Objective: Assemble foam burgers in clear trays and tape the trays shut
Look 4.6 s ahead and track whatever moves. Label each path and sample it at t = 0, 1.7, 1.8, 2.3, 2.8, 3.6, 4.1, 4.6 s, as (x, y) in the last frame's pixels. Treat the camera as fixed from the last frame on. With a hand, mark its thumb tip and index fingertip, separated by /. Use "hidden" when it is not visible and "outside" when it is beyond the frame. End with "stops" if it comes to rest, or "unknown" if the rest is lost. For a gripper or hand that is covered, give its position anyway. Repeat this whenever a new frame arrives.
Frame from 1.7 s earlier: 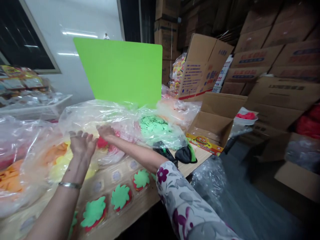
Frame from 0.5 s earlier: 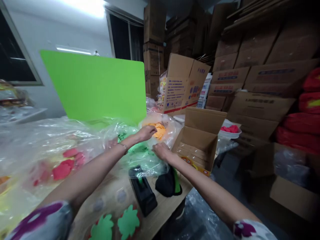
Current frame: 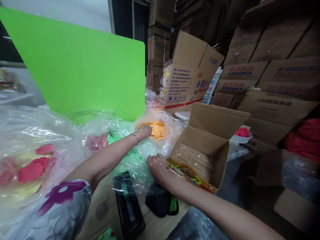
left hand: (153, 135)/(152, 131) (152, 128)/(154, 122) (152, 125)/(154, 121) (160, 125)/(159, 121) (155, 116)/(155, 119) unknown
right hand: (153, 163)/(149, 159) (155, 169)/(150, 158) (155, 169)/(150, 157) (150, 171)/(149, 159) stops

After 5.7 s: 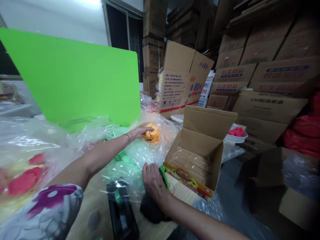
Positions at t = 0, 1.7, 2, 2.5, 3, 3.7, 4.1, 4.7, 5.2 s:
right hand: (149, 175)/(145, 164) outside outside outside unknown

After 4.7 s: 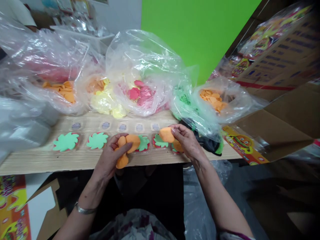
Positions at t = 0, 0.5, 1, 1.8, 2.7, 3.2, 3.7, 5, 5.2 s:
stack of orange foam buns: (126, 149) (131, 155) (152, 165) (149, 159) (120, 172) (124, 168) (125, 163) (104, 172) (98, 166)
orange foam bun: (167, 135) (159, 140) stops
orange foam bun: hidden hidden hidden (156, 153) (136, 143) (137, 144) (139, 142) stops
orange foam bun: hidden hidden hidden hidden hidden hidden (128, 148) (119, 143) (116, 144)
left hand: (133, 143)/(129, 136) (137, 148)/(134, 140) (158, 160)/(153, 147) (152, 153)/(152, 143) (128, 160)/(129, 151) (132, 158)/(133, 149) (121, 147)/(128, 140) (109, 154)/(110, 150) (95, 148)/(97, 145)
right hand: (171, 129)/(169, 128) (168, 135)/(166, 132) (169, 143)/(164, 137) (162, 148)/(161, 145) (139, 145)/(134, 141) (140, 145)/(138, 142) (128, 152)/(130, 150) (122, 151)/(119, 151) (115, 152)/(116, 147)

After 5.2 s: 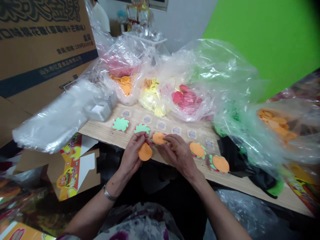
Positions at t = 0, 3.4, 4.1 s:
left hand: (146, 136)/(146, 134) (147, 139)/(146, 136) (101, 144)/(97, 141)

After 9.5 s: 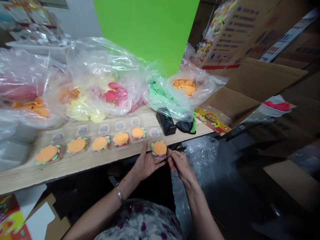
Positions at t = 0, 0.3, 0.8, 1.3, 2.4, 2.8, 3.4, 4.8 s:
clear clamshell tray with foam burger: (159, 149) (159, 157) (159, 167) (157, 164) (157, 195) (157, 205) (158, 205) (155, 198)
orange foam bun: (159, 148) (159, 157) (159, 166) (157, 164) (157, 197) (157, 206) (158, 206) (155, 199)
left hand: (148, 143)/(164, 149) (149, 146)/(165, 152) (150, 153)/(165, 161) (147, 150)/(164, 157) (154, 188)/(150, 188) (156, 196)/(152, 197) (159, 193)/(155, 195) (154, 189)/(148, 192)
right hand: (169, 149)/(169, 158) (174, 156)/(176, 153) (168, 149)/(169, 137) (165, 183)/(160, 165) (159, 183)/(160, 182) (162, 195)/(163, 196) (160, 194)/(160, 197) (158, 186)/(158, 186)

